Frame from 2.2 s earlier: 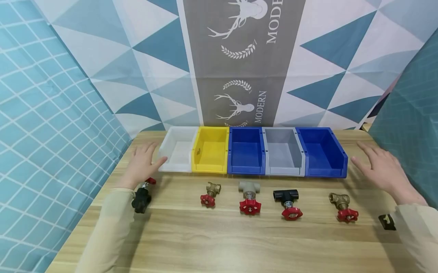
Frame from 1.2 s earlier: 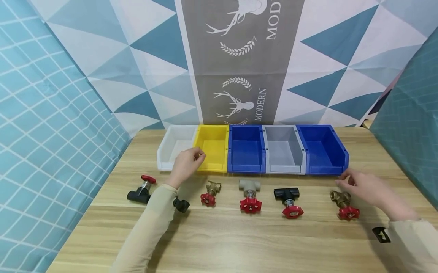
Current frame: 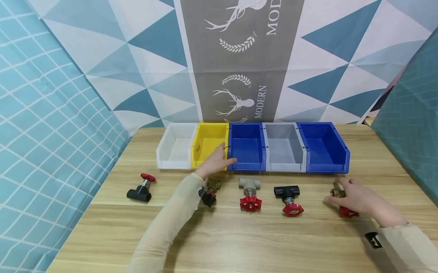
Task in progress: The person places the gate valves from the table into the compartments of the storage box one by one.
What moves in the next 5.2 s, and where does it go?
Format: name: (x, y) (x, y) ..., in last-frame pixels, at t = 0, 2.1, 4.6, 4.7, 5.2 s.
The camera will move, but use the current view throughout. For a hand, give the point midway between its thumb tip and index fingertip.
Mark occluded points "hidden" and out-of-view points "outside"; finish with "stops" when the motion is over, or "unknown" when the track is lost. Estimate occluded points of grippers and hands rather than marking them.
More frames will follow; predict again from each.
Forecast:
brass gate valve with red handwheel: (344, 200) (341, 199) (339, 191) (338, 189) (335, 180)
right hand: (330, 192) (336, 201) (338, 189) (338, 188) (335, 180)

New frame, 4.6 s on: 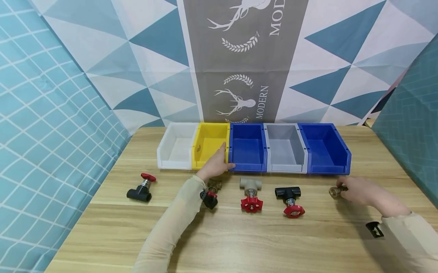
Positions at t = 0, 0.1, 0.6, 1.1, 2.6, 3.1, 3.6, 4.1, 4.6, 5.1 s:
brass gate valve with red handwheel: (340, 193) (339, 191) (337, 181) (335, 175) (330, 161) (327, 157) (324, 155) (320, 153) stops
right hand: (339, 191) (339, 190) (336, 182) (335, 175) (329, 159) (325, 156) (322, 154) (316, 151) stops

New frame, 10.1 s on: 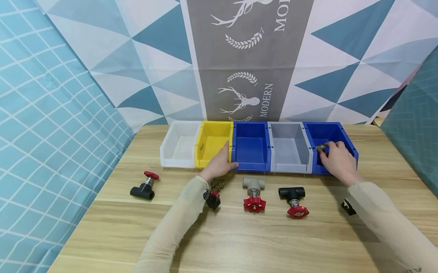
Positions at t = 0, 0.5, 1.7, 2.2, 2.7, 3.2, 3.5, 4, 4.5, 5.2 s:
right hand: (323, 149) (325, 150) (324, 152) (321, 155) (320, 155) (310, 161) (304, 167) (290, 178) (282, 190) (280, 196)

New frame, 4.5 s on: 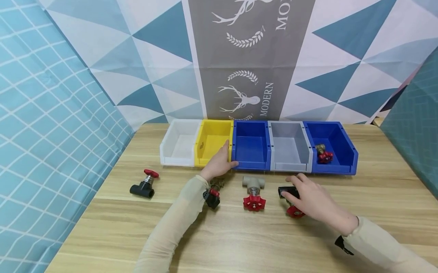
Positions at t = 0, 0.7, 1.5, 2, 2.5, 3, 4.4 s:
black gate valve with red handwheel: (292, 199) (290, 199) (289, 198) (289, 198) (289, 198) (289, 197) (290, 187)
right hand: (282, 189) (280, 195) (278, 198) (277, 198) (281, 197) (282, 195) (285, 185)

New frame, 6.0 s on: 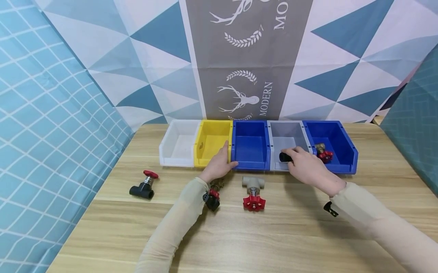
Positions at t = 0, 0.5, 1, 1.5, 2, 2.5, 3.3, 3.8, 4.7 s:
black gate valve with red handwheel: (288, 159) (286, 151) (285, 148) stops
right hand: (284, 156) (281, 149) (279, 146) (279, 144) (277, 143) (276, 143) (275, 145) (276, 145) (279, 146)

